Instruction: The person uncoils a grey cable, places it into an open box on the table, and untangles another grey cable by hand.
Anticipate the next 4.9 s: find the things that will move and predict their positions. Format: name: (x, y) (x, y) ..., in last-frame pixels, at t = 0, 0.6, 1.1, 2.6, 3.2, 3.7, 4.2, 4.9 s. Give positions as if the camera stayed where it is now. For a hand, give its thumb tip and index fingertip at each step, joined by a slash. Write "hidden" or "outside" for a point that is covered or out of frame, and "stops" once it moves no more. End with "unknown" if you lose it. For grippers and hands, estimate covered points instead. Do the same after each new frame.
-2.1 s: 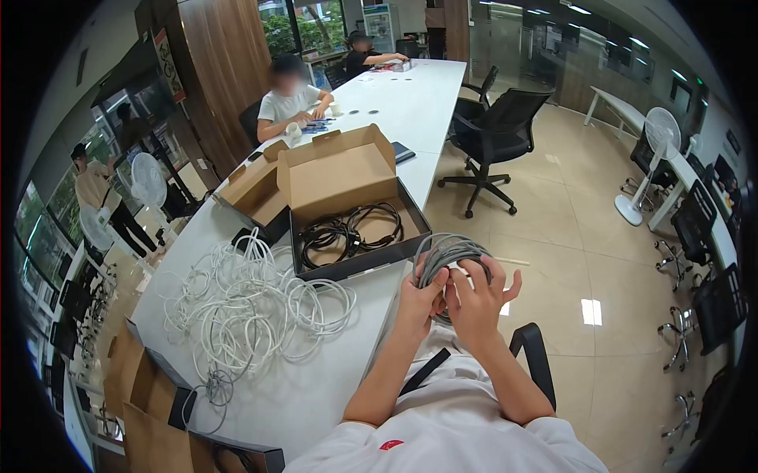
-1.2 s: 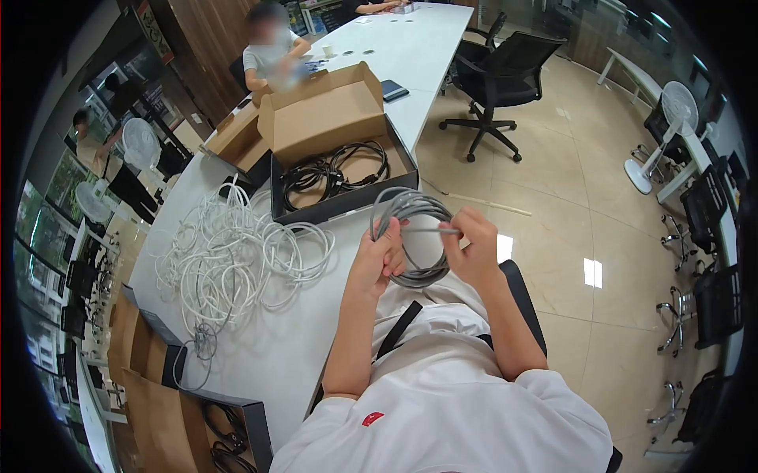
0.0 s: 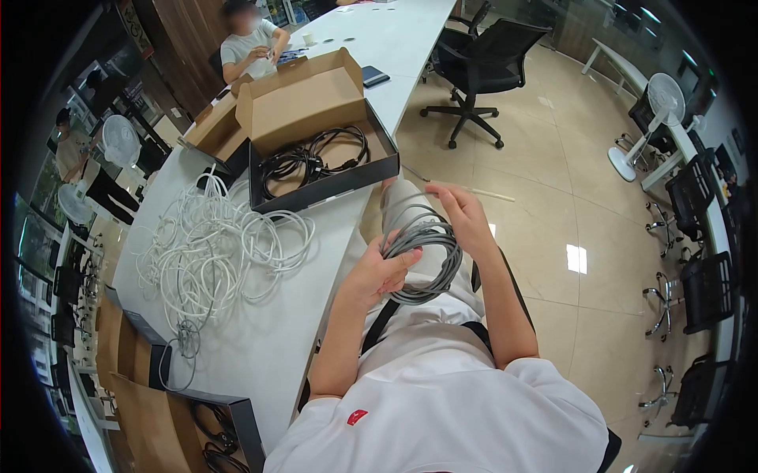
coiled grey cable: (422, 258) (422, 244) (417, 244) (425, 263) (415, 237) (412, 215) (417, 241) (394, 255)
left hand: (420, 253)/(415, 246) (420, 241)/(415, 239) (407, 241)/(405, 238) (423, 264)/(420, 257) (404, 227)/(401, 218) (407, 206)/(409, 201) (408, 227)/(411, 213) (380, 239)/(384, 217)
right hand: (443, 192)/(429, 187) (462, 187)/(460, 175) (470, 187)/(461, 172) (440, 208)/(423, 195) (436, 178)/(416, 188) (426, 165)/(419, 192) (431, 194)/(426, 226) (409, 205)/(411, 251)

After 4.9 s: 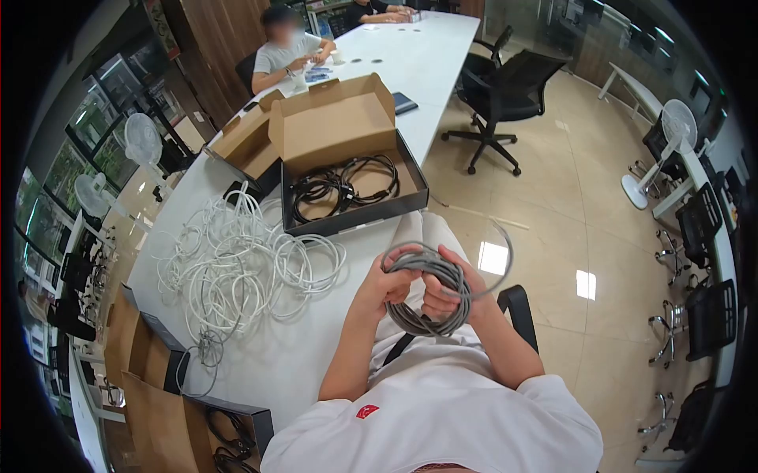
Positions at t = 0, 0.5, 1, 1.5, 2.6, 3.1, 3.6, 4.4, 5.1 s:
coiled grey cable: (428, 291) (425, 280) (432, 281) (437, 280) (437, 284) (446, 284) (437, 280) stops
left hand: (416, 276)/(420, 255) (411, 266)/(412, 250) (424, 265)/(422, 250) (425, 265)/(426, 259) (433, 273)/(429, 262) (437, 284)/(441, 268) (437, 278)/(436, 261) (434, 279)/(427, 276) (440, 292)/(429, 283)
right hand: (444, 247)/(445, 289) (449, 234)/(420, 272) (459, 237)/(435, 255) (466, 236)/(451, 248) (455, 301)/(446, 256) (450, 295)/(451, 259) (441, 276)/(445, 241) (445, 275)/(430, 241) (446, 287)/(438, 255)

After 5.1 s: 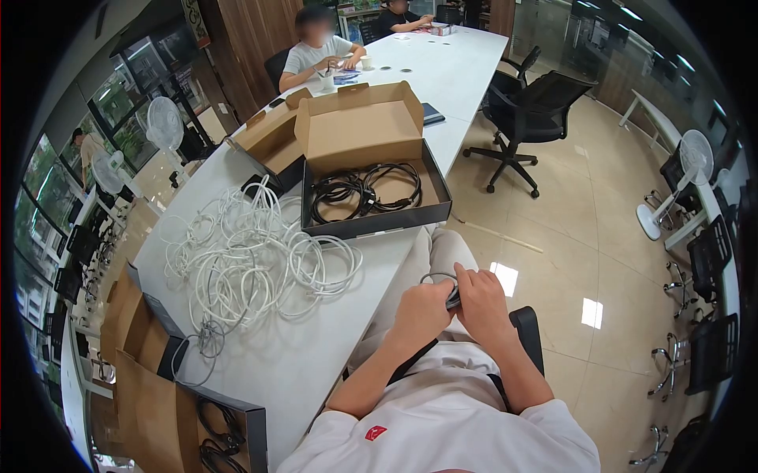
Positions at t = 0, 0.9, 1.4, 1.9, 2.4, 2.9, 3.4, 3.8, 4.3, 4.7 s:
coiled grey cable: (451, 298) (433, 269) (390, 306) (374, 340) (375, 332) (352, 351) (289, 386) (295, 388) (327, 395) (338, 375)
left hand: (456, 306)/(446, 296) (429, 263)/(415, 249) (379, 302)/(372, 269) (346, 320)/(338, 326) (326, 330)/(332, 309) (299, 366)/(305, 342) (285, 442)/(278, 414) (303, 445)/(282, 415) (362, 438)/(349, 396) (364, 412)/(365, 353)
right hand: (462, 301)/(458, 268) (449, 249)/(444, 237) (394, 275)/(389, 271) (365, 309)/(359, 305) (352, 307)/(342, 309) (342, 337)/(300, 325) (290, 336)/(278, 344) (275, 333)/(284, 361) (292, 372)/(301, 384) (300, 358)/(312, 371)

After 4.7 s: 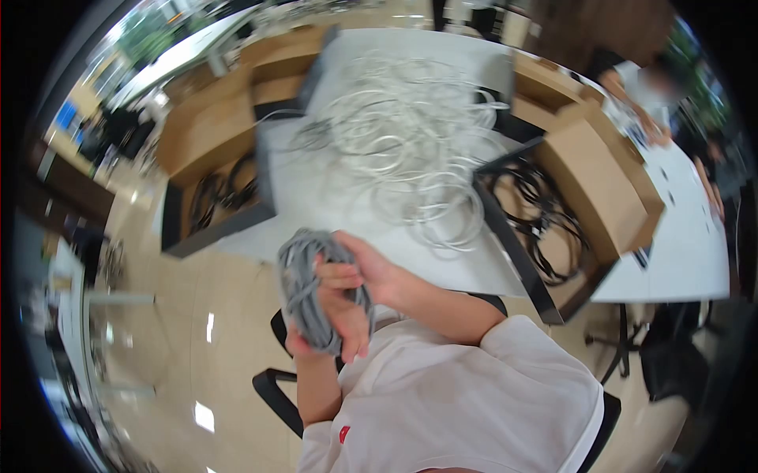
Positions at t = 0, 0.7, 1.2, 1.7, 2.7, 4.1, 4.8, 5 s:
coiled grey cable: (320, 290) (327, 208) (451, 59) (507, 67) (532, 108) stops
left hand: (285, 334)/(352, 313) (303, 259)/(329, 203) (490, 106)/(476, 91) (521, 63)/(505, 67) (524, 123)/(529, 114) (295, 10)/(369, 69) outside/(306, 1) outside
right hand: (327, 238)/(317, 258) (377, 239)/(366, 238) (403, 259)/(407, 247) (412, 267)/(414, 247) (410, 265)/(415, 244) unknown

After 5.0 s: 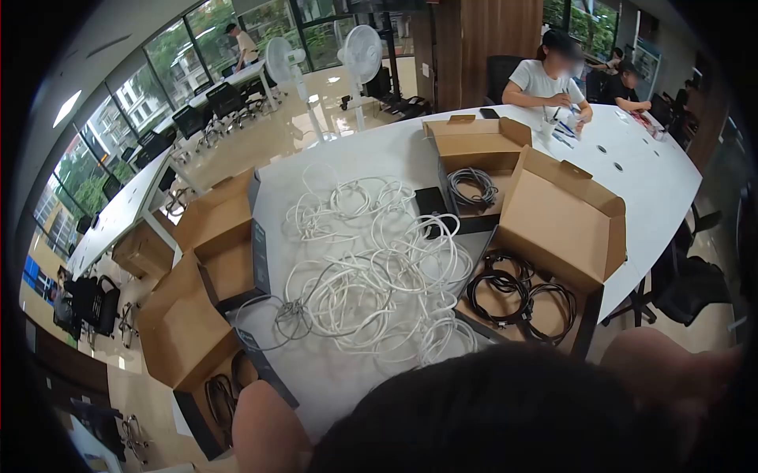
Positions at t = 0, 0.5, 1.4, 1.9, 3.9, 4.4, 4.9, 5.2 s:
left hand: (246, 461)/(320, 407) (305, 330)/(347, 302) (327, 352)/(359, 323) (334, 378)/(363, 345) unknown

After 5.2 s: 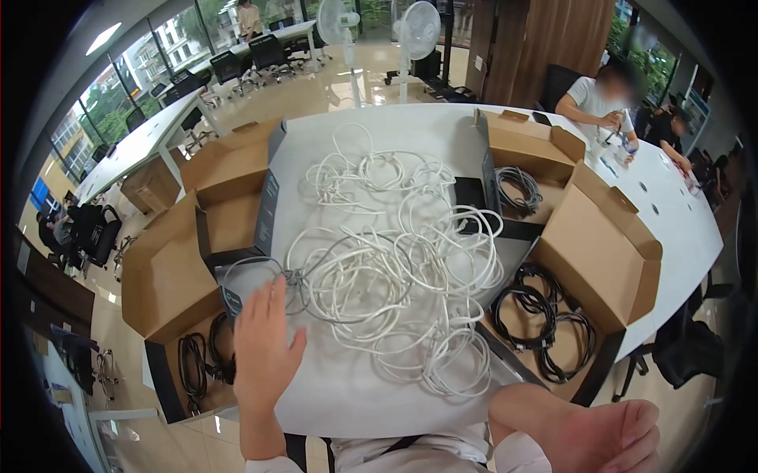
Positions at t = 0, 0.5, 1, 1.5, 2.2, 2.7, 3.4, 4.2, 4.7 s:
tangled grey cable: (295, 281) (306, 290) (304, 267) (402, 234) (536, 226) (497, 210) (491, 218) (491, 224) (463, 191)
left hand: (291, 330)/(275, 280) (298, 295)/(295, 262) (284, 254)/(281, 243) (358, 162)/(356, 145) (476, 197)/(482, 199) (471, 206)/(458, 183) (481, 220)/(465, 207) (481, 216)/(476, 201) (452, 192)/(438, 174)

